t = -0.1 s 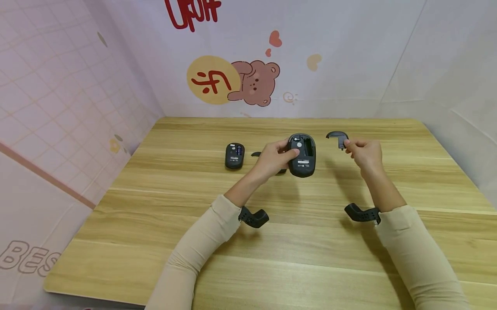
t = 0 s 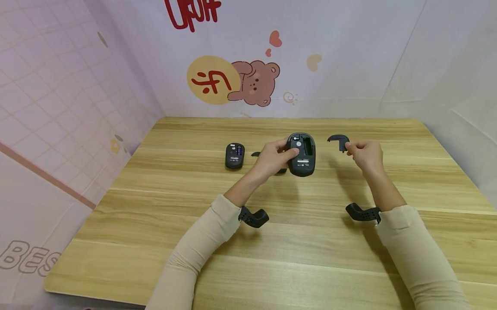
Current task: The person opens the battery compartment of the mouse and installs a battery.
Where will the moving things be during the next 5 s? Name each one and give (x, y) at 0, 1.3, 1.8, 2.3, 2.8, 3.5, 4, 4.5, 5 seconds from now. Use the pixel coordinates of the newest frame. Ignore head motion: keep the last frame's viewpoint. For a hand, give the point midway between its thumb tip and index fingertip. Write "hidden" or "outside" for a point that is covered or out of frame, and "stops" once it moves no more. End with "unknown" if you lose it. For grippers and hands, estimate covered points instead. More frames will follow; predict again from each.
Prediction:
curved black battery cover: (340, 139) (345, 160) stops
dark blue battery: hidden (364, 153) (364, 153) (364, 153) (364, 153) (364, 154) (365, 153) (362, 147) (344, 141)
right hand: (347, 147) (354, 167) (354, 169) (364, 157) (372, 151) (365, 154) (365, 152) (362, 147) (344, 141)

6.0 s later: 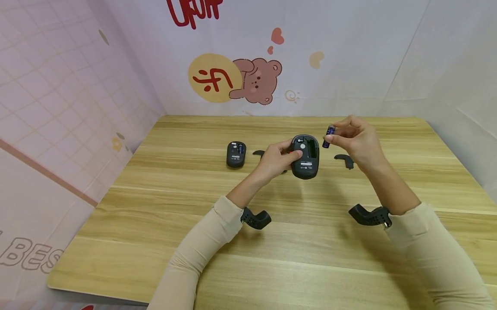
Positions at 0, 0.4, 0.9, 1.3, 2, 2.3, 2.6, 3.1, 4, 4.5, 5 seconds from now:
dark blue battery: (328, 137) (318, 137) (314, 141) (313, 144) (311, 147) (312, 149) (312, 149) (312, 149) (312, 150) (314, 150) (315, 152)
right hand: (329, 132) (318, 134) (316, 137) (315, 138) (311, 141) (313, 141) (313, 140) (314, 141) stops

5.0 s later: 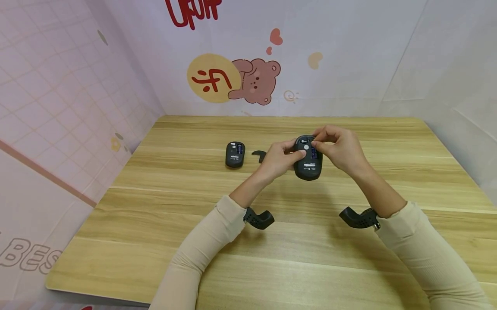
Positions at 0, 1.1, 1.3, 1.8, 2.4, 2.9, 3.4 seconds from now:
black computer mouse: (308, 158) (318, 151) (322, 152) (321, 156) (322, 159) stops
dark blue battery: (314, 152) (323, 146) (326, 147) (325, 152) (326, 154) stops
left hand: (305, 145) (318, 140) (321, 142) (321, 148) (319, 150) stops
right hand: (316, 144) (331, 125) (333, 125) (337, 127) (339, 128) (337, 129) (338, 135)

